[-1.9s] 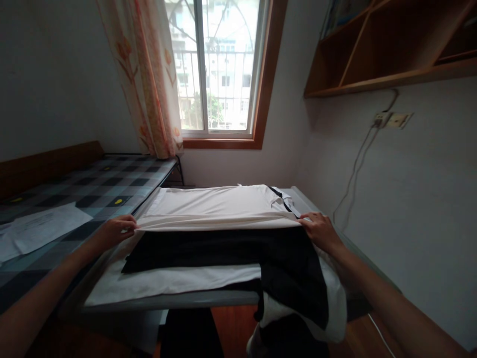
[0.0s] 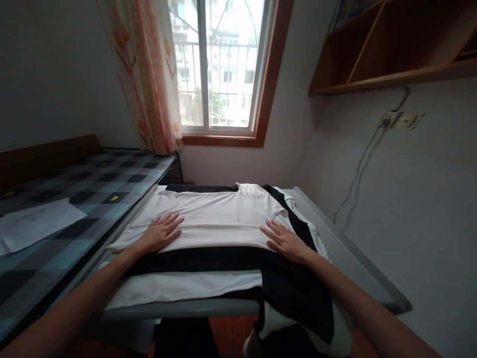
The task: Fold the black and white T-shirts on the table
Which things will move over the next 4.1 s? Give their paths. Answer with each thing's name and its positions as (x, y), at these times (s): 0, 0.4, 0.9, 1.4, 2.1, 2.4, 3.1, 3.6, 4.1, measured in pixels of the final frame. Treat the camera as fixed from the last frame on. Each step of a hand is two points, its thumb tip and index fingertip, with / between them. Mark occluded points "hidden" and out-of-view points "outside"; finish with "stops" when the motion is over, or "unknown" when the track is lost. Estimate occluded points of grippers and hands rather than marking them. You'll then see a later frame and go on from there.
left hand: (179, 231)/(183, 219) (161, 224)/(163, 214) (201, 209)/(202, 203) (201, 210)/(202, 206) (201, 210)/(203, 206) (201, 211)/(203, 205) (210, 209)/(212, 204) (243, 196)/(241, 193) (240, 196)/(242, 191)
right hand: (266, 243)/(260, 229) (267, 236)/(261, 228) (247, 207)/(245, 208) (246, 195)/(246, 195) (247, 186)/(247, 188) (245, 179)/(246, 181) (263, 197)/(264, 200) (264, 198)/(266, 193) (265, 199)/(263, 195)

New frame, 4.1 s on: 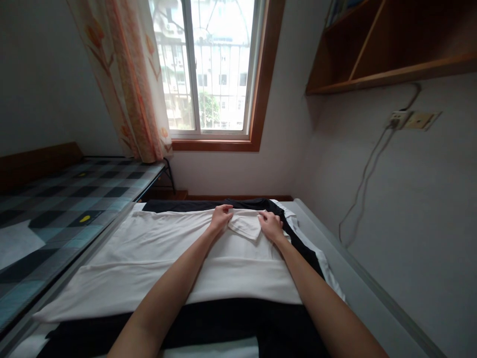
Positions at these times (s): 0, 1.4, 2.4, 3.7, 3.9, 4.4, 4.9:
left hand: (231, 214)/(234, 207) (236, 216)/(233, 209) (229, 217)/(233, 213) (235, 218)/(236, 218) stops
right hand: (261, 217)/(259, 212) (249, 223)/(247, 216) (261, 222)/(262, 216) (256, 224)/(258, 214) stops

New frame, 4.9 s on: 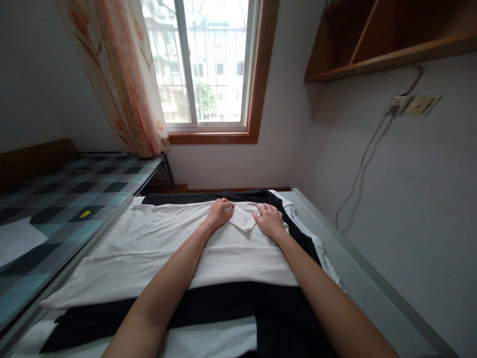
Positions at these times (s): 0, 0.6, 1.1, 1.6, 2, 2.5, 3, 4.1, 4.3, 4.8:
left hand: (233, 209)/(235, 208) (233, 209)/(235, 209) (233, 208)/(235, 209) (233, 208)/(235, 208) (233, 209)/(235, 208) (233, 204)/(236, 205) (244, 219)/(244, 208) stops

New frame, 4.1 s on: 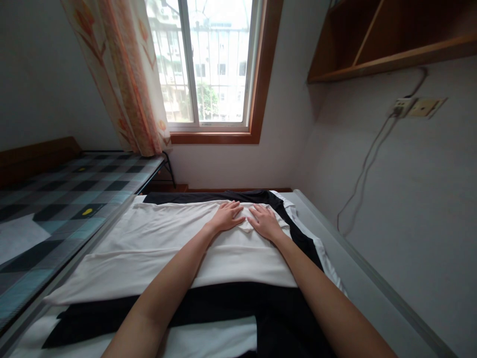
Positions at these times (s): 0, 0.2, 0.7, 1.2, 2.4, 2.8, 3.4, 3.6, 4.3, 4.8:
right hand: (248, 217)/(248, 210) (248, 217)/(248, 209) (248, 218)/(248, 209) (248, 217)/(248, 209) (248, 218)/(248, 210) (248, 217)/(248, 210) (249, 217)/(249, 209) (251, 216)/(249, 209) (264, 211)/(266, 203) (255, 215)/(252, 209)

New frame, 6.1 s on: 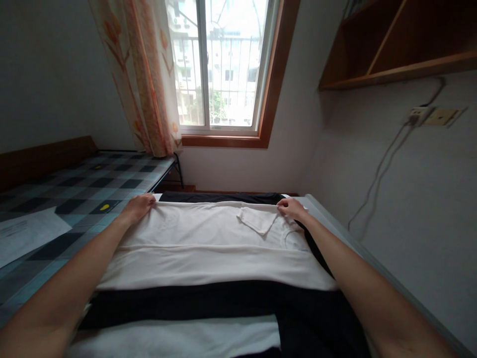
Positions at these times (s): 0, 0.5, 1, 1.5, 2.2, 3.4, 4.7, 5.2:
white T-shirt: (218, 242) (216, 251) stops
left hand: (153, 203)/(156, 205) (120, 249)/(126, 247) (121, 249)/(125, 250) (172, 234)/(173, 235) (206, 239)/(206, 223) (186, 233)/(187, 223) stops
right hand: (278, 207)/(275, 207) (297, 241)/(295, 244) (303, 245)/(298, 246) (280, 229)/(274, 229) (262, 231)/(262, 219) (274, 232)/(272, 224) stops

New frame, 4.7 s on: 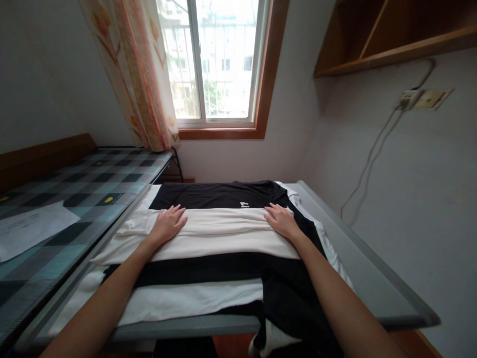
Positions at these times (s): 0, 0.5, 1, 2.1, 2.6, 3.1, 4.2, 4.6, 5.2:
left hand: (185, 218)/(185, 210) (185, 218)/(185, 210) (185, 218)/(185, 210) (185, 213)/(188, 207) (193, 221)/(196, 216) stops

